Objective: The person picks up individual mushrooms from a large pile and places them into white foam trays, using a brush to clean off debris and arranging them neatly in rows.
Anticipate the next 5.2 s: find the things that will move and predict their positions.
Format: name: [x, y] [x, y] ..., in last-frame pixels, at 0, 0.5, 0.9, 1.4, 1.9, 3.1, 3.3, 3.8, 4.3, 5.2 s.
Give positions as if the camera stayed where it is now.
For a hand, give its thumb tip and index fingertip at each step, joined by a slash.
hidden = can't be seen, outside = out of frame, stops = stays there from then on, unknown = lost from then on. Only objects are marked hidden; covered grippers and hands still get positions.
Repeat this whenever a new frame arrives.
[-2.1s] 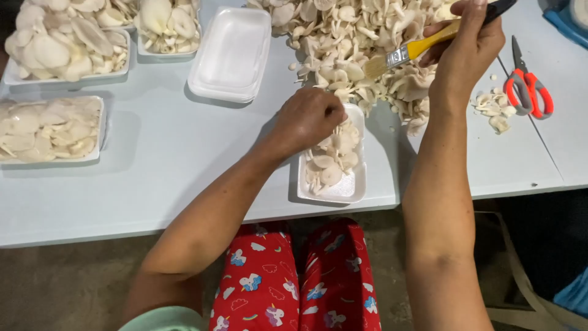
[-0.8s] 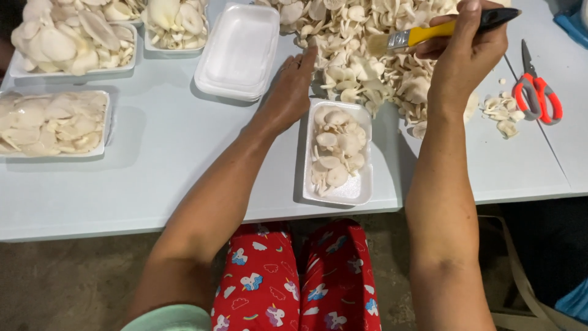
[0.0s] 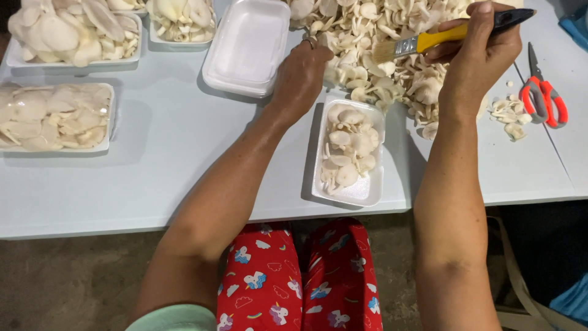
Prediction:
yellow-handled brush: [450, 35] [455, 34] [458, 34] [457, 36] [466, 34] [457, 42] [458, 40] [461, 40] [457, 41] [457, 41]
small round oyster mushroom: hidden [356, 78] [370, 108] hidden hidden hidden hidden hidden hidden hidden
small cream oyster mushroom: hidden hidden hidden [322, 87] hidden [351, 109] [353, 100] [355, 96] hidden hidden
left hand: [323, 54]/[326, 66] [336, 72]/[350, 67] [363, 93]/[375, 89] [375, 132]/[367, 131] [311, 76]/[333, 87] [344, 103]/[360, 98] [349, 101]/[359, 92] [356, 99]/[362, 90] [347, 110]/[367, 87] [354, 117]/[352, 128]
right hand: [486, 5]/[471, 14] [506, 0]/[462, 19] [503, 3]/[472, 19] [500, 1]/[474, 19] [507, 4]/[489, 16] [501, 1]/[483, 25] [508, 4]/[484, 20] [512, 3]/[472, 24] [498, 4]/[472, 22] [487, 13]/[473, 20]

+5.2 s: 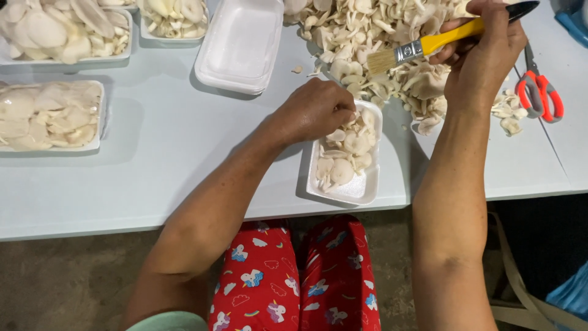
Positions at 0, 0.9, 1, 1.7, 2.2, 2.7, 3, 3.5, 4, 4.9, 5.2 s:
yellow-handled brush: [452, 37] [461, 34] [478, 29] [460, 32] [459, 29] [451, 39] [451, 72] [448, 74] [451, 72] [465, 150] [445, 171]
round white oyster mushroom: hidden hidden hidden hidden [366, 36] [362, 65] [371, 96] [366, 118] hidden hidden hidden
left hand: [350, 115]/[347, 125] [307, 76]/[320, 78] [318, 71]/[332, 68] [366, 66]/[354, 51] [365, 40]/[371, 18] [363, 62]/[373, 40] [375, 84]/[390, 87] [368, 106]/[377, 109] [373, 131]/[378, 116] [391, 152]/[389, 122] [405, 136]/[401, 92]
right hand: [482, 7]/[468, 15] outside/[485, 13] outside/[503, 6] [491, 1]/[475, 6] [496, 3]/[477, 16] [497, 8]/[470, 22] [486, 50]/[468, 49] [495, 50]/[475, 52] [498, 46]/[479, 50] [492, 156]/[484, 148] [467, 178]/[462, 170]

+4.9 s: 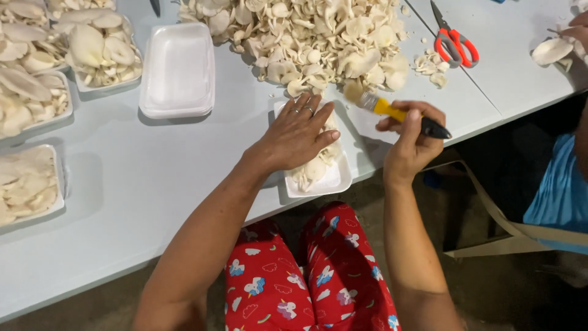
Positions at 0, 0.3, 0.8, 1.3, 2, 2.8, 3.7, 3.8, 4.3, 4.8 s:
yellow-handled brush: [397, 112] [389, 135] [398, 131] [396, 133] [391, 133] [390, 134] [355, 36] [358, 37] stops
small white oyster mushroom: hidden hidden hidden [308, 59] [317, 124] hidden hidden hidden hidden hidden
oyster mushroom cluster: hidden hidden hidden hidden hidden hidden [282, 59] [280, 61] [291, 81] [330, 140]
left hand: [339, 132]/[332, 107] [342, 114]/[330, 77] [310, 75]/[328, 71] [304, 56]/[307, 61] [313, 117]/[318, 114] [303, 117]/[311, 112] [274, 49]/[271, 50] [272, 49]/[273, 43] [285, 58]/[296, 59] [337, 129]/[350, 125]
right hand: [418, 110]/[412, 105] [408, 135]/[403, 130] [412, 138]/[406, 129] [410, 136]/[402, 128] [409, 135]/[400, 129] [405, 136]/[398, 131] [363, 23]/[362, 23] [368, 23]/[367, 22] stops

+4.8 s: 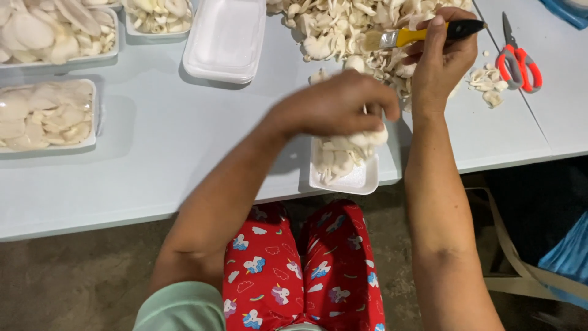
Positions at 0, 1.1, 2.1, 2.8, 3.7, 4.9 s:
yellow-handled brush: [424, 35] [433, 33] [431, 36] [429, 37] [429, 38] [459, 121]
oyster mushroom cluster: [367, 135] [352, 132] [352, 132] [352, 132] [352, 132] hidden
small pale oyster mushroom: hidden hidden hidden hidden [327, 59] [357, 177]
left hand: [379, 124]/[394, 123] [342, 40]/[348, 44] [373, 101]/[373, 99] [336, 76]/[346, 82] [309, 56]/[317, 56] [314, 155]/[328, 146]
right hand: [442, 19]/[437, 19] [456, 15]/[449, 16] [455, 17]/[446, 17] [454, 18]/[445, 18] [453, 18]/[445, 19] [495, 128]/[489, 119]

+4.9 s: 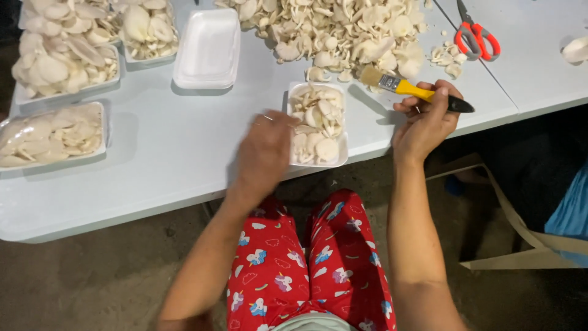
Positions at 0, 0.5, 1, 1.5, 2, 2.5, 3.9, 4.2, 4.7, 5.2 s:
yellow-handled brush: [416, 91] [411, 90] [408, 91] [403, 90] [401, 92] [401, 91] [394, 87] [387, 80] [384, 78] [389, 84]
white foam tray with mushrooms: [317, 124] [293, 124] [295, 125] [295, 125] [295, 125] [291, 122] [317, 112] stops
left hand: [285, 134]/[297, 125] [265, 134]/[266, 120] [326, 73]/[323, 64] [327, 55]/[329, 51] [291, 128]/[292, 130] [273, 129]/[277, 123] [289, 133]/[292, 122] [259, 77]/[269, 89] [279, 48]/[280, 50] [267, 25]/[258, 32]
right hand: [447, 91]/[442, 85] [433, 88]/[428, 83] [429, 87]/[422, 86] [424, 84]/[418, 82] [421, 84]/[416, 84] [421, 83]/[416, 84] [411, 83]/[407, 79] [394, 83]/[392, 75] [397, 78]/[394, 75] [405, 82]/[399, 80]

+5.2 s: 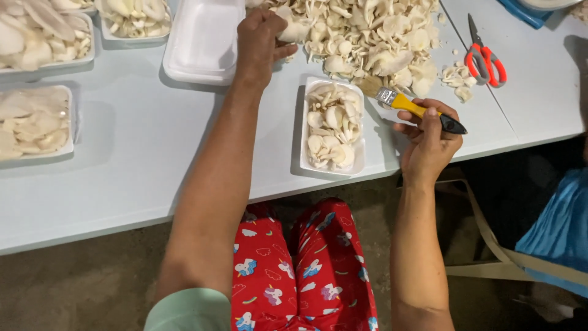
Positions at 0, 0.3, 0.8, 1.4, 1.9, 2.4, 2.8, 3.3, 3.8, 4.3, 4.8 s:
fan-shaped oyster mushroom cluster: [291, 27] [307, 42] [340, 144] [345, 145] [342, 139] stops
large oyster mushroom: [390, 62] [390, 62] [390, 62] [390, 62] [390, 62] [390, 62] [398, 28] [350, 12] [331, 86] [333, 100] [338, 104]
left hand: [284, 21]/[273, 29] [303, 28]/[302, 20] [334, 137]/[352, 134] [339, 134]/[364, 131] [335, 49]/[338, 52] [357, 50]/[360, 57] [371, 37]/[370, 25] [337, 47]/[344, 47] [321, 110]/[313, 101] [307, 119]/[300, 85] [306, 122]/[326, 94]

